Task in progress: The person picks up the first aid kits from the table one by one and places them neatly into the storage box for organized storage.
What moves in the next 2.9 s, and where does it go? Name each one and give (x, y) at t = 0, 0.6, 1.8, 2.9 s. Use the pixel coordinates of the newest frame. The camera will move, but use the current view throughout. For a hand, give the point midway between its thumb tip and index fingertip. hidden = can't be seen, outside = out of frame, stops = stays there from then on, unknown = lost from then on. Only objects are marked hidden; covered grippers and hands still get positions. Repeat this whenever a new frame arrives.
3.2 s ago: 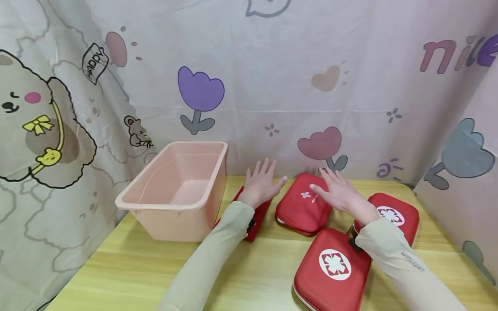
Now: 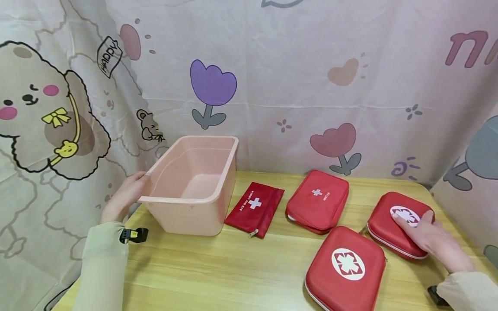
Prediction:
right hand: (416, 215) (405, 209) (409, 211) (404, 225)

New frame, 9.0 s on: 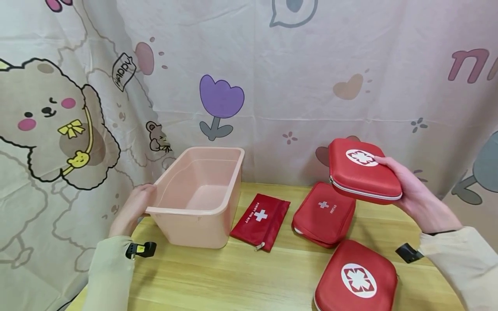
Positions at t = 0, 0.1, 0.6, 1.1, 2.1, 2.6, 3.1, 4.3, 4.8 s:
red hard-shell first aid case with round white emblem: (363, 169) (361, 170) (354, 167) (346, 165) (328, 167) (317, 166) (307, 167) (279, 164) (269, 162)
right hand: (375, 160) (372, 160) (363, 157) (355, 155) (335, 158) (324, 157) (313, 158) (286, 153) (274, 152)

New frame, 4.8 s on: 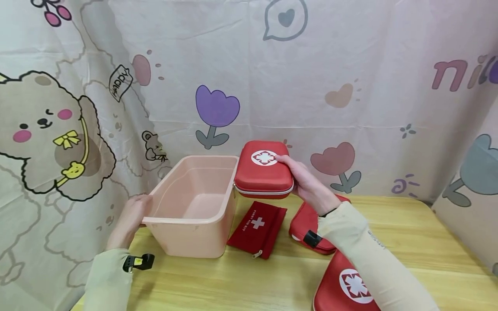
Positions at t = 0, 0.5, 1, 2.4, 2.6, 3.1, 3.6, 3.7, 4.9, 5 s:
red hard-shell first aid case with round white emblem: (265, 168) (253, 169) (244, 168) (221, 164) (217, 164) (209, 166) (201, 171) (199, 172) (199, 196) (199, 197)
right hand: (270, 159) (258, 159) (250, 159) (228, 153) (224, 152) (215, 153) (206, 158) (203, 159) (193, 184) (191, 189)

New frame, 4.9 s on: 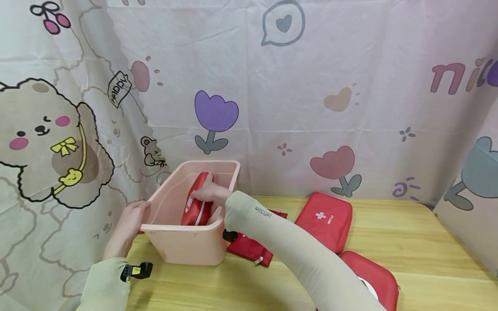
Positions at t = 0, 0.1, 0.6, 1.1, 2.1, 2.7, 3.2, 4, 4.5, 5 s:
red hard-shell first aid case with round white emblem: (198, 201) (198, 203) (201, 216) (207, 216) stops
right hand: (191, 189) (190, 194) (191, 204) (187, 191) unknown

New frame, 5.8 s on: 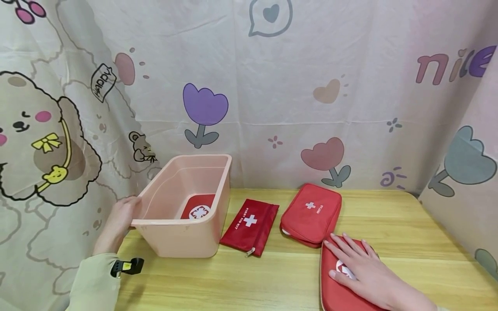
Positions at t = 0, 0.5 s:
right hand: (324, 261) (348, 252)

